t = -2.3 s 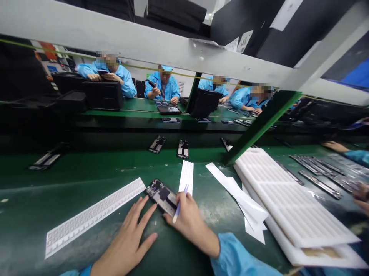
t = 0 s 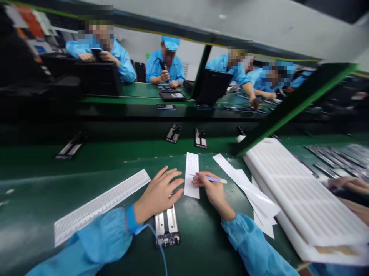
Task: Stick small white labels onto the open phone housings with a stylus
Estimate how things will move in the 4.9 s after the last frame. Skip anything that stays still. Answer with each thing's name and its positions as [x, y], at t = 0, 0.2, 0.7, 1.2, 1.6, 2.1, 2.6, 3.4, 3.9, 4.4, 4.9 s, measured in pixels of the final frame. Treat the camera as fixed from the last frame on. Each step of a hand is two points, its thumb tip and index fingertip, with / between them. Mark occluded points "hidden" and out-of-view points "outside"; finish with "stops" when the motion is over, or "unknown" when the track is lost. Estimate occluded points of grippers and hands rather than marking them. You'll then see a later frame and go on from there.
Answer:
purple stylus: [210, 179] [183, 196] [177, 191] [181, 189] [158, 168] [158, 167] [182, 188] [195, 248] [195, 249] [193, 252] [216, 229]
open black phone housing: [167, 222] [167, 222] [167, 222] [167, 222] [167, 222] [167, 222] [167, 222] [167, 222] [167, 222] [167, 222] [164, 212]
left hand: [177, 191]/[181, 184] [151, 210]/[154, 196] [157, 221]/[156, 195] [156, 219]/[157, 197] [149, 203]/[147, 186] [150, 203]/[148, 187] [147, 213]/[151, 198] [156, 262]/[167, 245] [155, 261]/[168, 248] [156, 261]/[164, 249] [175, 255]/[179, 232]
right hand: [196, 174]/[194, 177] [172, 192]/[171, 195] [164, 190]/[166, 194] [171, 183]/[171, 187] [146, 172]/[150, 172] [146, 174]/[147, 173] [166, 189]/[167, 189] [178, 244]/[175, 245] [178, 244]/[175, 243] [175, 249]/[172, 246] [198, 216]/[195, 212]

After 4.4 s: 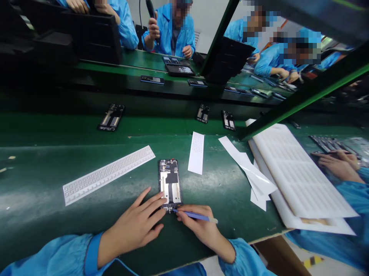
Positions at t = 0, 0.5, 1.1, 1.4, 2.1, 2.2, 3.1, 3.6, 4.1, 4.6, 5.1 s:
purple stylus: [196, 216] [220, 200] [216, 160] [215, 160] [226, 154] [221, 153] [226, 155] [227, 156] [220, 160] [203, 163] [201, 164]
open black phone housing: [170, 185] [170, 183] [179, 110] [189, 103] stops
open black phone housing: [203, 113] [203, 113] [203, 113] [208, 111] [176, 166] [177, 168] [179, 167] [179, 167] [180, 171] [181, 181] [181, 181]
left hand: [161, 222]/[169, 213] [179, 218]/[183, 201] [181, 122]/[179, 124] [211, 116]/[208, 110] [177, 181]/[184, 169] [183, 189]/[188, 172] [206, 172]/[208, 162] [206, 173]/[207, 162] [179, 173]/[183, 155] [177, 181]/[177, 170] [176, 178]/[180, 165]
right hand: [179, 214]/[176, 211] [204, 188]/[199, 185] [213, 155]/[207, 151] [213, 155]/[208, 149] [216, 147]/[210, 151] [213, 147]/[210, 151] [213, 151]/[212, 154] [216, 151]/[213, 153] [207, 152]/[204, 156] [188, 160]/[188, 163] [188, 159]/[187, 163]

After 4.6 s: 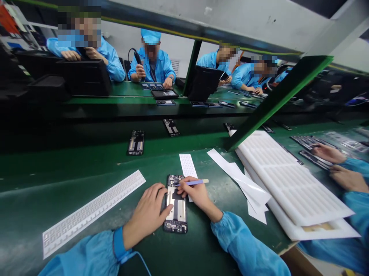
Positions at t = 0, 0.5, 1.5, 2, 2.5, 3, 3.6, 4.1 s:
purple stylus: [194, 182] [191, 183] [151, 167] [151, 167] [203, 225] [205, 230] [204, 231] [201, 232]
left hand: [170, 206]/[169, 193] [169, 203]/[172, 187] [135, 204]/[137, 187] [135, 204]/[137, 187] [152, 238]/[163, 223] [170, 240]/[173, 229] [170, 240]/[176, 229] [170, 240]/[172, 231]
right hand: [179, 181]/[180, 184] [178, 180]/[179, 184] [137, 175]/[141, 175] [137, 174]/[140, 174] [186, 217]/[184, 218] [186, 226]/[184, 227] [186, 226]/[183, 227] [183, 230]/[181, 229]

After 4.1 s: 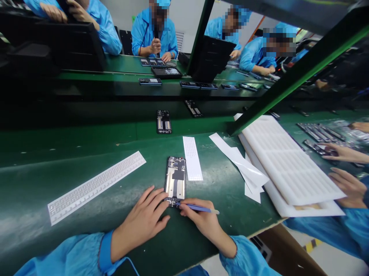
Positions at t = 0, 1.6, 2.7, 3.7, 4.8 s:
purple stylus: [199, 208] hidden [215, 152] [214, 155] [187, 163]
open black phone housing: [175, 182] [129, 115] [147, 117] stops
open black phone housing: [164, 121] [164, 121] [176, 180] [171, 182] [171, 182]
left hand: [169, 213]/[171, 206] [149, 121]/[144, 114] [191, 179]/[194, 166] [196, 173]/[198, 165] [165, 177]/[165, 162]

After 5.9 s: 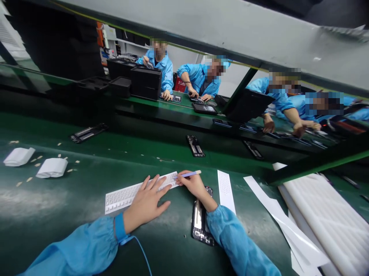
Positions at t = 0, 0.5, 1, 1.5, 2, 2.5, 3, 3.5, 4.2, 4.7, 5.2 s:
purple stylus: [190, 174] [199, 175] [239, 250] [236, 252] [237, 252] [238, 249] [237, 254] [238, 255] [237, 254] stops
left hand: [168, 202]/[172, 186] [168, 201]/[172, 185] [193, 238]/[204, 231] [195, 239]/[205, 234] [193, 239]/[206, 236] [195, 242]/[203, 235] [196, 242]/[203, 234] [196, 242]/[204, 233] [195, 241]/[206, 237] stops
right hand: [177, 175]/[177, 176] [185, 174]/[185, 175] [221, 237]/[217, 235] [218, 239]/[213, 237] [218, 238]/[213, 237] [221, 238]/[216, 234] [219, 241]/[214, 237] [220, 241]/[215, 237] [219, 240]/[214, 237] [220, 241]/[215, 236] [217, 241]/[212, 238]

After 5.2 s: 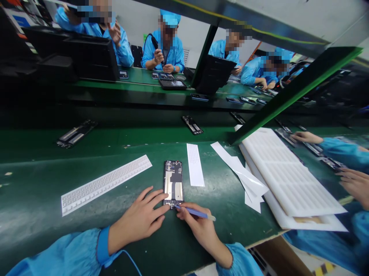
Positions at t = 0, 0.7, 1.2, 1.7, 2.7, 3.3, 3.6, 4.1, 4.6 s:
purple stylus: [196, 212] [204, 170] [204, 168] [222, 166] [213, 162] [213, 162] [213, 161] [217, 167] [188, 173]
open black phone housing: [174, 185] [169, 169] [176, 126] stops
open black phone housing: [76, 133] [76, 133] [76, 133] [131, 168] [169, 192] stops
left hand: [164, 215]/[172, 208] [176, 189]/[182, 184] [140, 126]/[133, 119] unknown
right hand: [181, 208]/[178, 206] [198, 165]/[193, 164] [198, 166]/[193, 164] [210, 159]/[208, 159] [201, 159]/[200, 161] [201, 159]/[200, 161] [201, 159]/[200, 160] [202, 161]/[200, 162] [174, 170]/[173, 171]

